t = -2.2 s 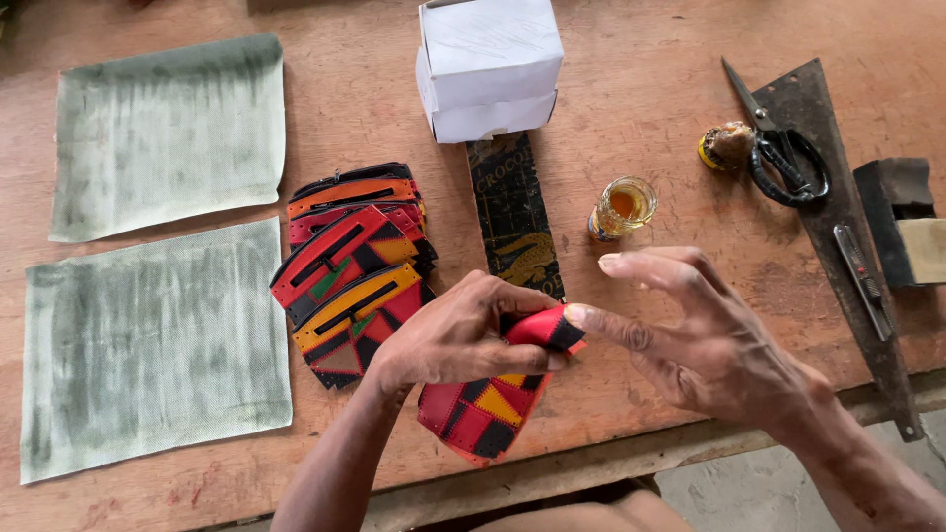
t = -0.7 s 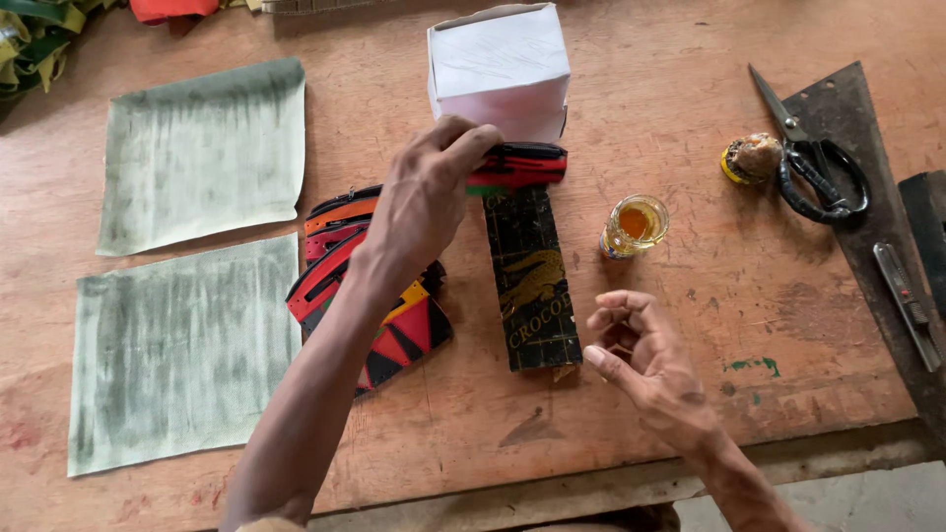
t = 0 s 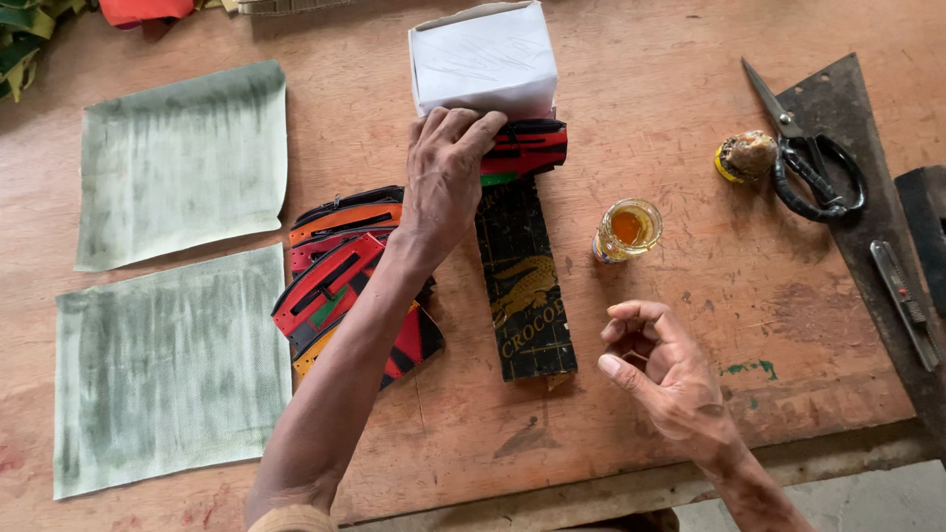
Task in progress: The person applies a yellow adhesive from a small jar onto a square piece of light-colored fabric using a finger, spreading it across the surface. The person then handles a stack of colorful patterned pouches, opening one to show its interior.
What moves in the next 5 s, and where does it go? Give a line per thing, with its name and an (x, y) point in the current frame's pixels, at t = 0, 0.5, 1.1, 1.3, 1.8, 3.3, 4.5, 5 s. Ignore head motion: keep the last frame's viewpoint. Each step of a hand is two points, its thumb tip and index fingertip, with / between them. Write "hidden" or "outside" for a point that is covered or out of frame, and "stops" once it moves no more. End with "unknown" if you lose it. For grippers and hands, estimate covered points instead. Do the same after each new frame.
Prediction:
patchwork pouch with yellow zipper band: (396, 340) (396, 340) (396, 340) (396, 340) (414, 324) (519, 328) stops
patchwork pouch with red zipper band: (331, 290) (331, 290) (331, 290) (331, 290) (360, 293) (363, 309) stops
left hand: (482, 138)/(501, 111) (472, 141)/(492, 103) (418, 324)/(378, 224) (406, 333)/(346, 198) (442, 347)/(414, 267) (552, 348)/(535, 287) (544, 339)/(522, 295) (541, 333)/(516, 292)
right hand: (606, 364)/(613, 316) (606, 370)/(614, 320) (612, 250)/(686, 157) (615, 253)/(679, 160) (622, 270)/(679, 161) (640, 280)/(642, 233) (582, 380)/(581, 306) (587, 362)/(576, 308)

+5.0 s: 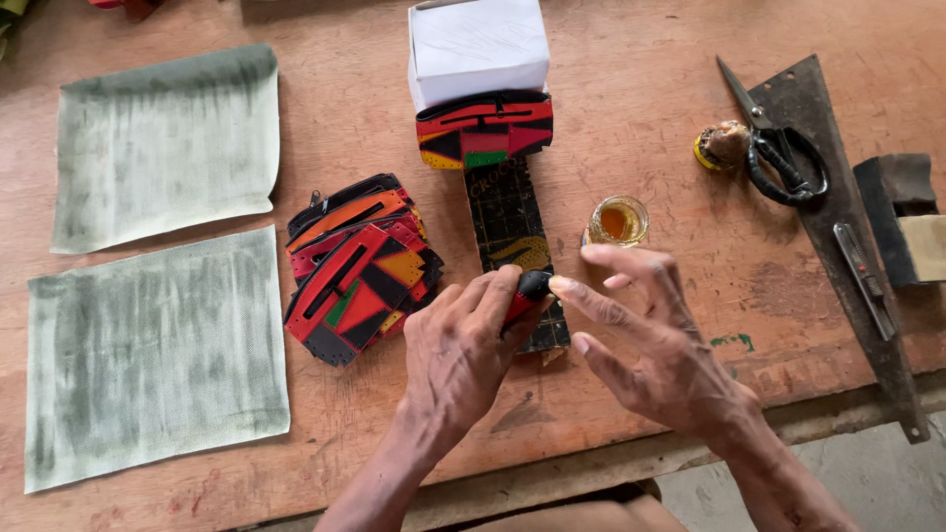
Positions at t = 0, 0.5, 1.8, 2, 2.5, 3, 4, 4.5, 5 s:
patchwork pouch with yellow zipper band: (523, 299) (527, 293) (448, 433) (453, 433) (455, 426) (531, 322) (494, 323) (532, 311) (522, 299)
left hand: (540, 310)/(517, 270) (527, 307)/(512, 265) (520, 413)/(538, 409) (518, 412)/(540, 409) (530, 392)/(540, 394) (554, 351)/(533, 294) (543, 342)/(513, 277) (558, 333)/(527, 278) (532, 316)/(529, 266)
right hand: (584, 338)/(575, 284) (558, 358)/(560, 282) (602, 380)/(569, 363) (610, 389)/(571, 368) (596, 371)/(560, 355) (564, 345)/(600, 253) (648, 271)/(629, 223) (662, 286)/(652, 229) (607, 360)/(603, 299)

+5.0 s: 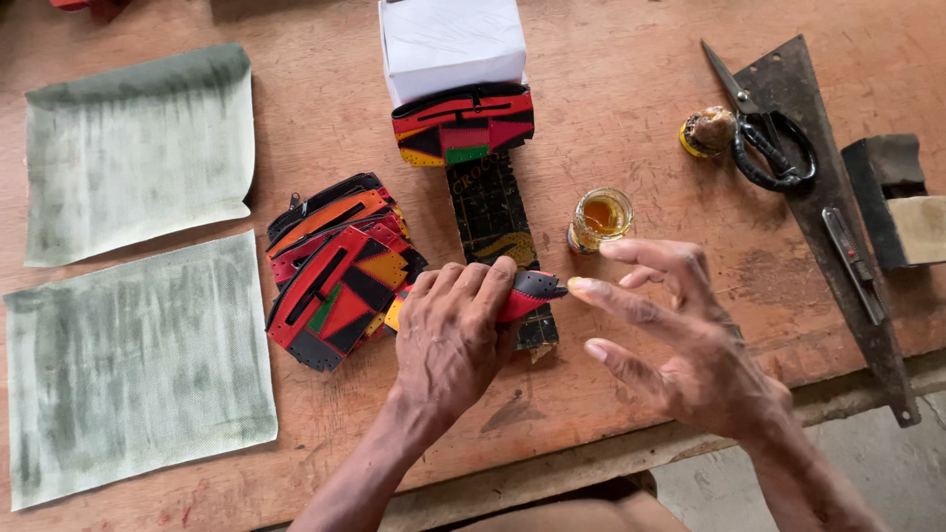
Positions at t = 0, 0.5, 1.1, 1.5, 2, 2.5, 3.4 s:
patchwork pouch with yellow zipper band: (500, 297) (503, 297) (516, 344) (514, 354) (515, 344) (476, 307) (501, 290)
left hand: (516, 312)/(510, 262) (517, 314)/(510, 270) (547, 391)/(538, 355) (541, 403)/(527, 363) (545, 385)/(523, 341) (402, 361)/(474, 236) (542, 316)/(507, 248)
right hand: (591, 355)/(585, 293) (591, 339)/(578, 287) (610, 348)/(575, 324) (609, 344)/(573, 333) (596, 386)/(566, 347) (562, 326)/(605, 219) (622, 266)/(623, 219)

